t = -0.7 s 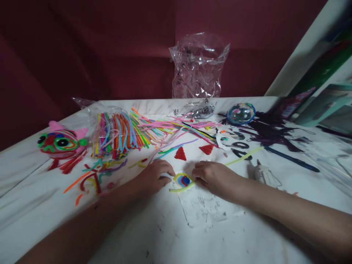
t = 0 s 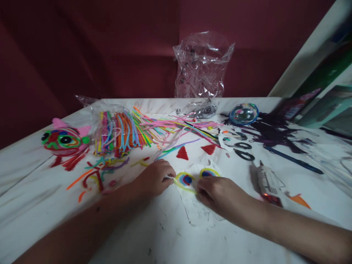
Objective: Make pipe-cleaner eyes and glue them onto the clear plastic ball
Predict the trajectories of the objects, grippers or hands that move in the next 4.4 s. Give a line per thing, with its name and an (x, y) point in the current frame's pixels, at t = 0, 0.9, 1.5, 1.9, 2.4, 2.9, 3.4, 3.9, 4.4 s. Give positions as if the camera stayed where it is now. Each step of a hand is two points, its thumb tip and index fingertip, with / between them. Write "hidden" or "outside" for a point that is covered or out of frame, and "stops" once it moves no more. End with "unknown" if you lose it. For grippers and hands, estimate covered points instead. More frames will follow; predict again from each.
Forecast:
left hand: (172, 180)/(174, 180) (182, 184)/(183, 182) (177, 184)/(182, 182) (171, 176)/(172, 181) (173, 178)/(174, 182) (173, 179)/(172, 185) (174, 180)/(175, 182) (172, 181)/(174, 177) (169, 188)/(170, 192)
right hand: (201, 192)/(204, 200) (202, 186)/(199, 193) (202, 187)/(202, 194) (199, 189)/(201, 194) (198, 194)/(199, 196) (197, 195)/(198, 196) stops

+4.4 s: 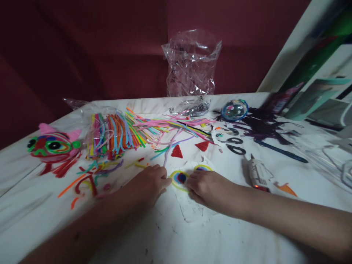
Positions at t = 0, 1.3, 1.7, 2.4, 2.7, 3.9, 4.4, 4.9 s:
long yellow pipe cleaner: (181, 188) (182, 184) (184, 184) (228, 162) (224, 156) (273, 178) (250, 163) (235, 134)
left hand: (165, 187)/(166, 191) (170, 196)/(177, 188) (171, 193)/(178, 187) (172, 194)/(177, 189) (172, 195)/(176, 191) (170, 193)/(175, 191) (167, 194)/(181, 184) (165, 188)/(177, 183)
right hand: (190, 190)/(191, 193) (190, 184)/(194, 188) (196, 177)/(196, 182) (191, 174)/(193, 177) (192, 174)/(193, 177) (188, 175)/(190, 175) (189, 174)/(190, 174) (177, 173)/(175, 168)

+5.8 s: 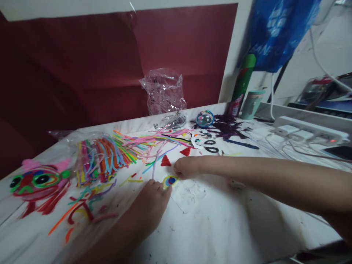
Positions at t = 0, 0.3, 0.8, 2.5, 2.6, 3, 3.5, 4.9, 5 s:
long yellow pipe cleaner: (228, 155) (222, 155) (227, 163) (141, 142) (152, 145) (187, 152) (172, 144) (157, 143) (170, 151)
black-handled scissors: (208, 146) (208, 146) (208, 146) (208, 146) (208, 146) (208, 146) (200, 142) (205, 165) (190, 173)
white hot glue gun: (237, 183) (237, 183) (237, 183) (237, 183) (237, 183) (235, 155) (238, 158) stops
left hand: (163, 198)/(170, 191) (163, 199)/(170, 192) (167, 182)/(169, 180) (165, 167)/(160, 172) unknown
right hand: (180, 179)/(181, 178) (185, 176)/(183, 180) (184, 180)/(183, 184) (240, 143)/(239, 146) (239, 161)/(240, 158) (247, 163)/(240, 160) (202, 149)/(199, 144) (207, 167)/(198, 158) (192, 185)/(188, 176)

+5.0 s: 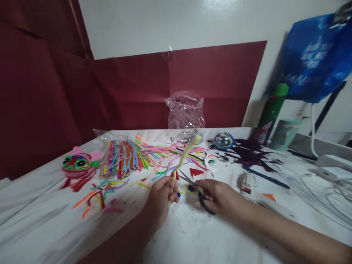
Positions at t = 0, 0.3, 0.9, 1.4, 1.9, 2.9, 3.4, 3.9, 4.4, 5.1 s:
long yellow pipe cleaner: (180, 163) (149, 161) (182, 213) (172, 166) (181, 173) (184, 183) (212, 164) stops
short yellow pipe cleaner piece: hidden hidden hidden hidden hidden (174, 195) (186, 194) (195, 200) (197, 200) (200, 194)
black-handled scissors: (197, 190) (197, 191) (192, 197) (193, 200) (193, 196) (217, 165) stops
left hand: (178, 180)/(175, 185) (175, 182)/(174, 183) (180, 186)/(179, 189) (178, 188)/(176, 193) (178, 186)/(177, 187) (175, 178)/(172, 184) (183, 185)/(177, 188) (193, 193)/(188, 202) (191, 194)/(184, 202) (183, 184)/(180, 198)
right hand: (197, 203)/(194, 194) (198, 201)/(194, 193) (193, 207)/(193, 203) (192, 207)/(193, 204) (197, 202)/(190, 194) (186, 181)/(185, 182) (198, 169)/(197, 175) (202, 205)/(202, 213) (205, 204)/(208, 213) (212, 197)/(217, 206)

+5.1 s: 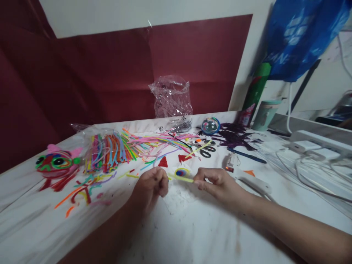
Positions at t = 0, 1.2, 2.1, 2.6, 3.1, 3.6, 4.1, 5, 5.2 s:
short yellow pipe cleaner piece: (183, 179) (182, 181) (174, 202) (174, 202) (175, 200) stops
left hand: (166, 171)/(164, 186) (172, 245)/(179, 236) (167, 222)/(172, 209) (167, 225)/(173, 215) (168, 226)/(173, 215) (171, 226)/(178, 214) (172, 227)/(179, 215) stops
right hand: (194, 180)/(199, 188) (194, 185)/(193, 191) (183, 206)/(188, 216) (183, 205)/(186, 213) (186, 199)/(182, 204) (184, 189)/(186, 198) (183, 187)/(186, 195) (182, 190)/(182, 195) (182, 190)/(182, 196)

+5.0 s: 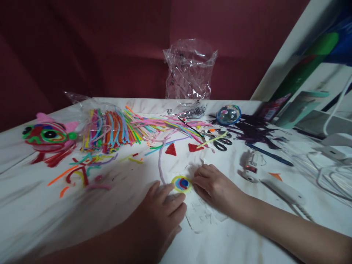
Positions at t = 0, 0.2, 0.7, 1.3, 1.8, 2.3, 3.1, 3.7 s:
short yellow pipe cleaner piece: (183, 191) (183, 192) (182, 191) (181, 192) (180, 193) (180, 193) (180, 199) (176, 196)
left hand: (180, 225)/(189, 211) (180, 227)/(188, 212) (179, 224)/(186, 213) (179, 226)/(184, 214) (172, 210)/(174, 215) (167, 191)/(170, 193) (169, 191)/(169, 199) (160, 185)/(162, 188)
right hand: (193, 183)/(192, 188) (193, 183)/(192, 189) (193, 184)/(193, 190) (192, 184)/(193, 191) (193, 185)/(190, 187) (193, 188)/(193, 195) (194, 195)/(193, 203) unknown

